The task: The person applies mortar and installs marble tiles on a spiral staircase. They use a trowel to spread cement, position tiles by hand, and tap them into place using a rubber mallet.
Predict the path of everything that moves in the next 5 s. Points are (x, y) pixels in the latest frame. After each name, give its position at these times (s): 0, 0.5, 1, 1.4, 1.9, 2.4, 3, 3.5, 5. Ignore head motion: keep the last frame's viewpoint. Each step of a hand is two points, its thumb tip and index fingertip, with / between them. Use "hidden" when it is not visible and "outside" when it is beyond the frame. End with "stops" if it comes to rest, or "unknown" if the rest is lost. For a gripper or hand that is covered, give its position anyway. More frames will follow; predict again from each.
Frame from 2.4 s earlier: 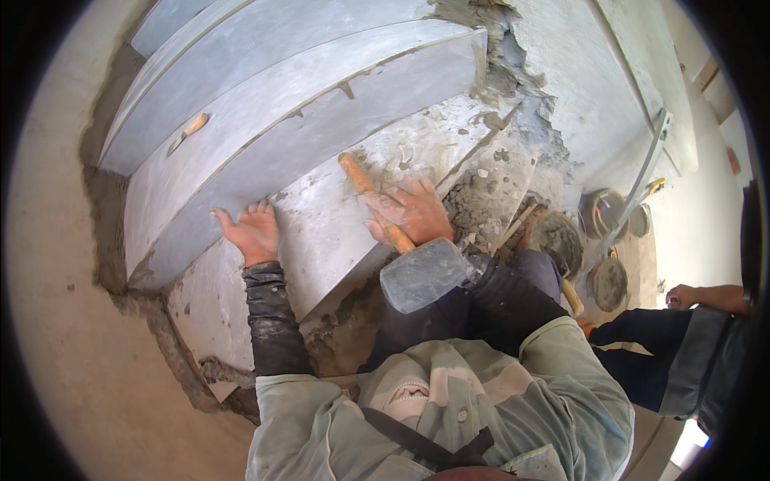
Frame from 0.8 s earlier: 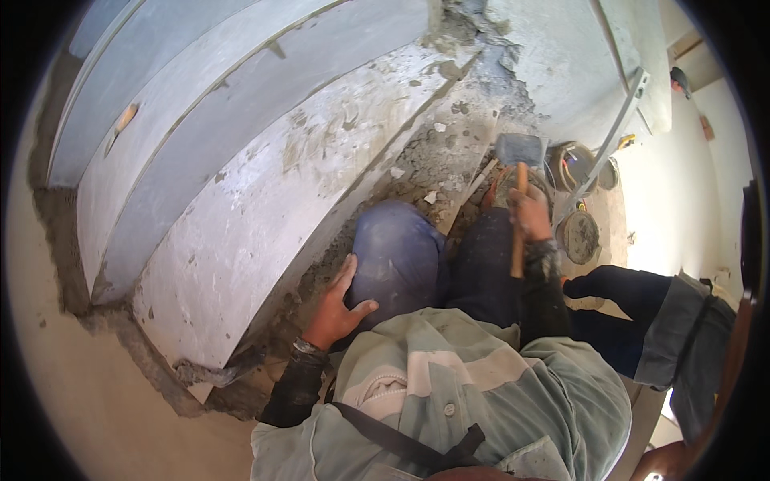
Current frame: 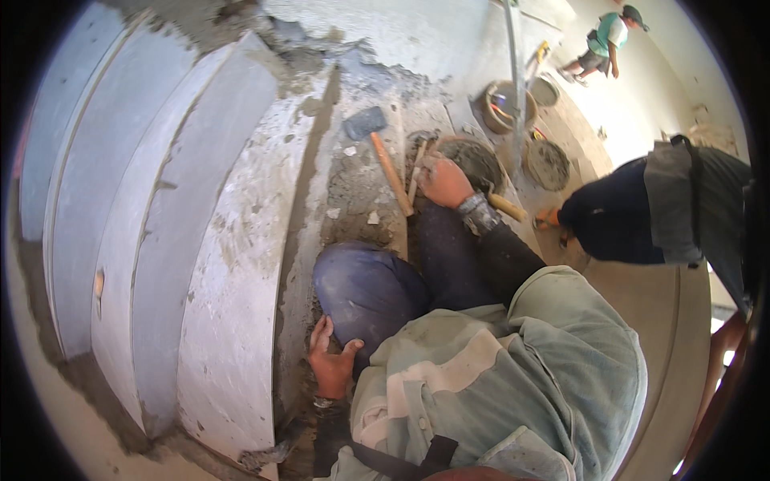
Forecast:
large pointed masonry trowel: (488, 195) (491, 193) (510, 216) (532, 227) (506, 142) (389, 102) (572, 193) (691, 301) (684, 331)
left hand: (358, 343)/(329, 319) (358, 338)/(332, 316) (355, 329)/(333, 311) (346, 331)/(339, 315) (345, 339)/(335, 323) (383, 269)/(375, 246) (385, 238)/(380, 220) (397, 257)/(385, 242) (405, 215)/(400, 200)
right hand: (417, 178)/(420, 171) (491, 207)/(505, 198) (518, 241)/(524, 225) (544, 250)/(554, 235) (498, 189)/(506, 179) (410, 180)/(427, 167) (568, 232)/(577, 228) (675, 297)/(690, 298) (687, 314)/(698, 326)

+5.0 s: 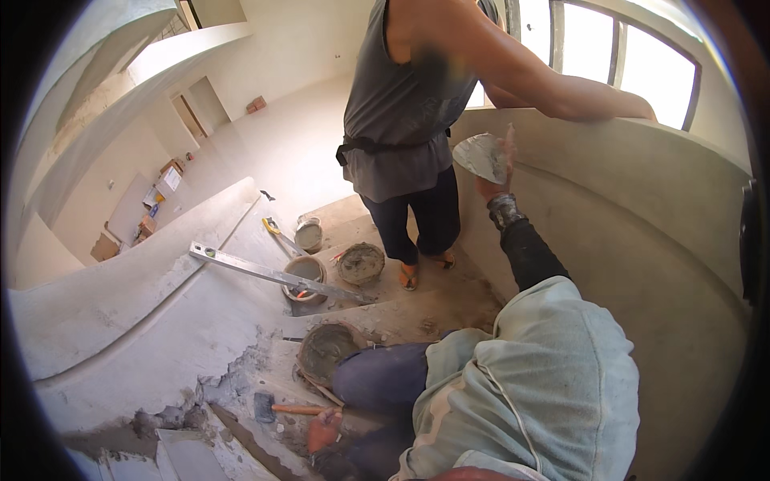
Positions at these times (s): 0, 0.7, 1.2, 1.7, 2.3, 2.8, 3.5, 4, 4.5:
large pointed masonry trowel: (484, 160) (450, 235) (344, 297) (269, 360) (272, 354) (299, 340) (383, 276) (478, 275) (379, 290)
round mortar bucket: (330, 355) (330, 355) (330, 355) (330, 355) (330, 355) (324, 359) (393, 304) (475, 302) (406, 349)
left hand: (340, 416)/(332, 413) (346, 418)/(339, 413) (340, 419)/(323, 412) (351, 420)/(330, 410) (348, 421)/(330, 407) (325, 402)/(316, 396) (346, 421)/(334, 415) (351, 416)/(338, 411) (359, 404)/(346, 402)
right hand: (468, 157)/(481, 138) (443, 235)/(446, 203) (365, 321)/(365, 319) (297, 367)/(301, 364) (294, 359)/(293, 347) (311, 352)/(321, 343) (406, 296)/(401, 284) (498, 283)/(498, 282) (407, 292)/(407, 281)

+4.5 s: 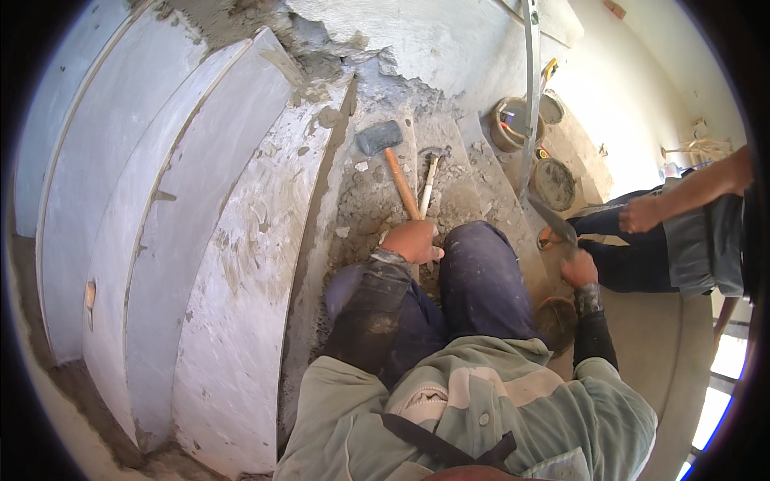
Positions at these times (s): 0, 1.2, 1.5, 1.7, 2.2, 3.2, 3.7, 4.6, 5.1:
large pointed masonry trowel: (558, 227) (371, 54) (407, 54) (408, 58) (467, 103) (457, 171) (404, 83) (249, 12) (272, 21)
left hand: (441, 254)/(433, 234) (464, 239)/(450, 223) (465, 239)/(451, 224) (467, 241)/(454, 225) (461, 254)/(449, 240) (438, 265)/(428, 246) (445, 262)/(437, 238) (454, 246)/(448, 218) (459, 246)/(450, 225)
right hand: (564, 261)/(572, 257) (408, 74)/(429, 72) (443, 85)/(463, 83) (442, 99)/(462, 96) (487, 150)/(501, 149) (461, 185)/(455, 194) (413, 157)/(416, 145) (264, 60)/(291, 61) (301, 47)/(333, 55)

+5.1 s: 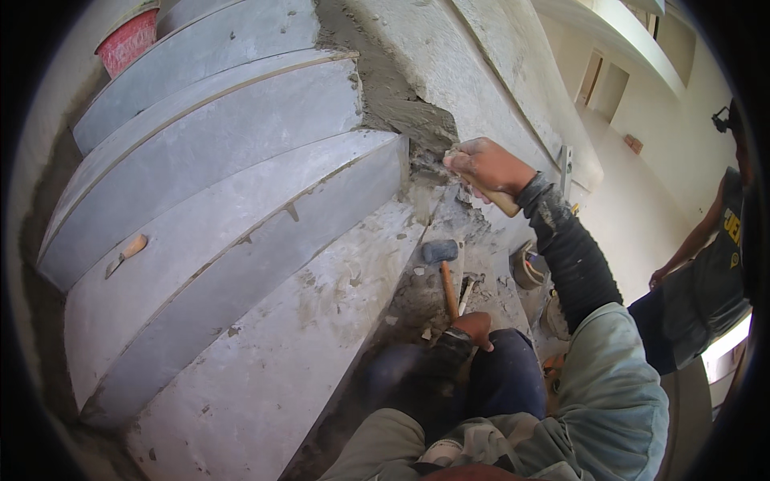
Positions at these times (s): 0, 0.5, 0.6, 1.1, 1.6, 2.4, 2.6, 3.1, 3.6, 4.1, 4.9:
large pointed masonry trowel: (433, 132) (434, 131) (423, 114) (536, 219) (523, 253) (560, 372) (557, 381) (554, 378) (514, 378) (540, 360) (507, 253)
left hand: (487, 349)/(481, 332) (487, 348)/(480, 330) (479, 347)/(474, 328) (501, 341)/(505, 324) (513, 342)/(505, 325) (322, 177)/(315, 174) (242, 187)/(244, 179) (253, 198)/(253, 177) (252, 214)/(246, 183) (249, 202)/(247, 180) (262, 186)/(262, 175)
right hand: (447, 160)/(460, 174) (439, 154)/(460, 157) (437, 133)/(457, 143) (518, 250)/(511, 259) (513, 288)/(502, 287) (555, 398)/(562, 391) (555, 409)/(559, 402) (557, 397)/(559, 398) (514, 376)/(513, 382) (537, 390)/(537, 392) (550, 229)/(552, 226)

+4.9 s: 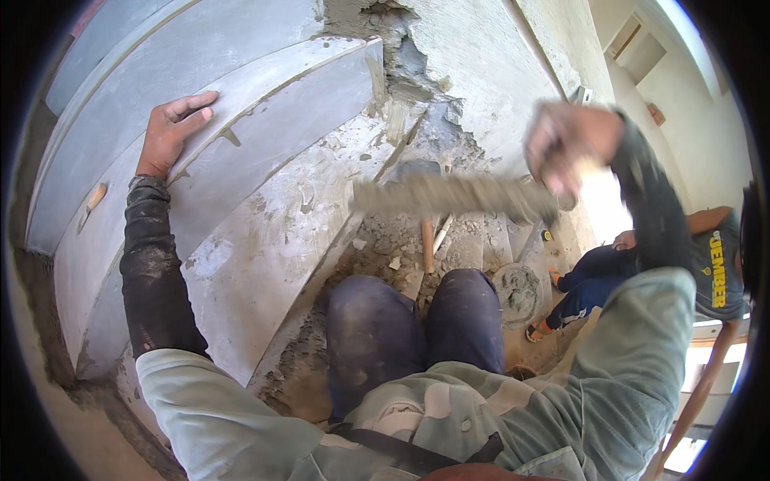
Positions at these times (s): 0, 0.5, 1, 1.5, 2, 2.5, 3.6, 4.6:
large pointed masonry trowel: (487, 200) (446, 101) (471, 92) (536, 300) (518, 311) (552, 234) (502, 297) (528, 219)
left hand: (208, 110)/(213, 96) (213, 109)/(219, 96) (204, 110)/(210, 96) (204, 118)/(207, 98) (206, 130)/(205, 101) (219, 125)/(217, 97) (198, 121)/(202, 89) (230, 142)/(222, 94)
right hand: (547, 185)/(552, 180) (494, 98)/(509, 99) (491, 111)/(500, 129) (552, 308)/(554, 311) (516, 335)/(519, 338) (586, 267)/(594, 254) (517, 315)/(519, 317) (576, 252)/(583, 233)

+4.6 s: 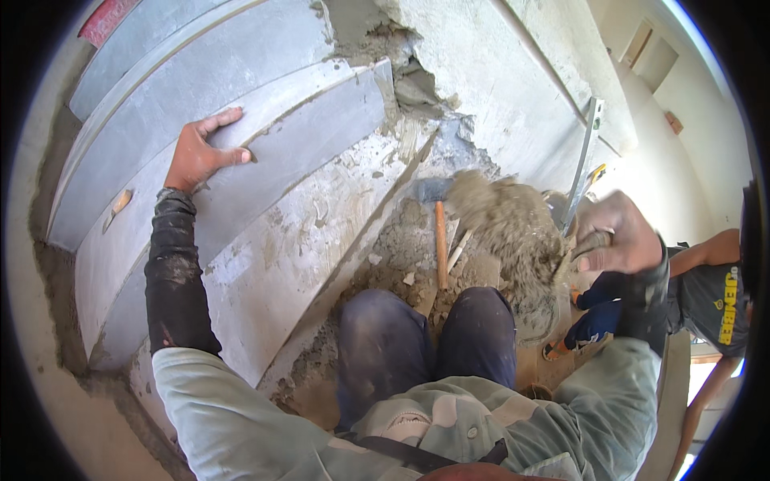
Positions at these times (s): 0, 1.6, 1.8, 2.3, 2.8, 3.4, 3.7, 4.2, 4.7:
large pointed masonry trowel: (529, 234) (544, 323) (531, 331) (524, 332) hidden hidden hidden hidden hidden
small piece of rubble: hidden hidden hidden (380, 263) (381, 258) (423, 98) (399, 46) hidden hidden
left hand: (247, 160)/(240, 115) (237, 141)/(237, 107) (230, 147)/(227, 112) (239, 146)/(237, 110) (249, 155)/(240, 114) (252, 155)/(244, 116) (253, 155)/(244, 115) (246, 155)/(241, 116) (237, 149)/(233, 112)
right hand: (578, 267)/(587, 247) (549, 341)/(553, 341) (529, 336)/(532, 335) (382, 270)/(386, 259) (379, 266)/(382, 262) (423, 111)/(425, 104) (400, 52)/(408, 49) (399, 36)/(415, 42) (538, 275)/(552, 276)

